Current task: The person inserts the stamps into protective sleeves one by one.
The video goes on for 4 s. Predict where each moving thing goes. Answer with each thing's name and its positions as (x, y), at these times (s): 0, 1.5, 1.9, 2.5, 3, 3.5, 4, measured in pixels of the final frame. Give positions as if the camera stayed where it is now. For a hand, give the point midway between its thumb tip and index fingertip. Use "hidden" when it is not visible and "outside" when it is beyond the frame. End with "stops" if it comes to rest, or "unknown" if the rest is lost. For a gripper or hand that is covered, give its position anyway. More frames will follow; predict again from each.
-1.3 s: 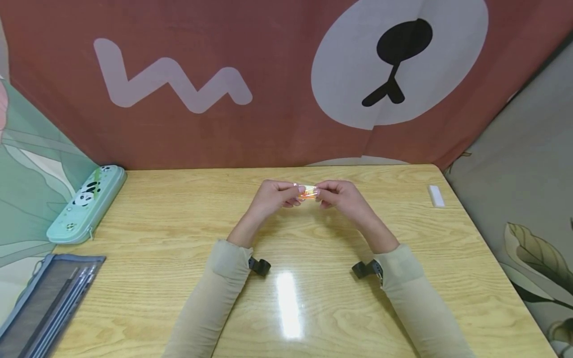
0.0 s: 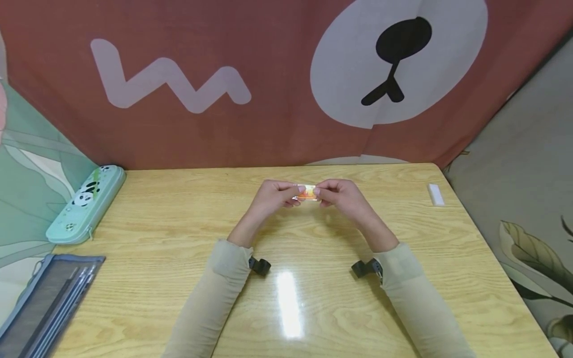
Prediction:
orange and yellow stamp: (307, 192) (316, 184) (328, 179) (326, 192) (324, 198) stops
clear plastic stamp sleeve: (306, 192) (314, 184) (327, 179) (326, 192) (323, 197) (323, 197) hidden
left hand: (308, 190) (304, 179) (283, 167) (283, 181) (292, 185) (323, 178) (347, 174)
right hand: (317, 191) (329, 182) (340, 176) (337, 189) (349, 185) (364, 191) (358, 199)

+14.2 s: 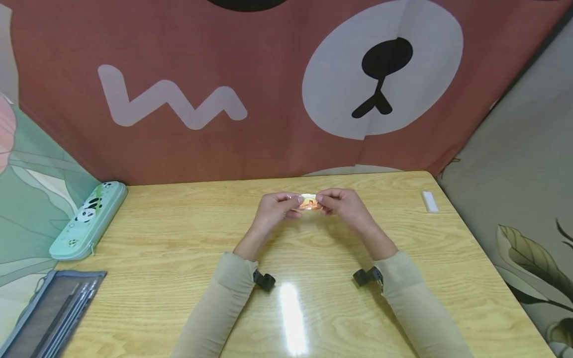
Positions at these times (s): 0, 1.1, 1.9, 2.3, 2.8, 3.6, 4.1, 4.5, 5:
orange and yellow stamp: (310, 202) (309, 204) (308, 203) (307, 203) (306, 204) (306, 205) (310, 205) (322, 202) (346, 197)
clear plastic stamp sleeve: (305, 202) (305, 204) (306, 203) (305, 203) (304, 204) (305, 205) (309, 205) (320, 202) (345, 197)
left hand: (306, 199) (308, 202) (308, 201) (307, 200) (308, 201) (309, 203) (313, 202) (318, 201) (339, 198)
right hand: (318, 198) (318, 201) (316, 200) (315, 199) (314, 202) (314, 203) (317, 199) (332, 196) (356, 192)

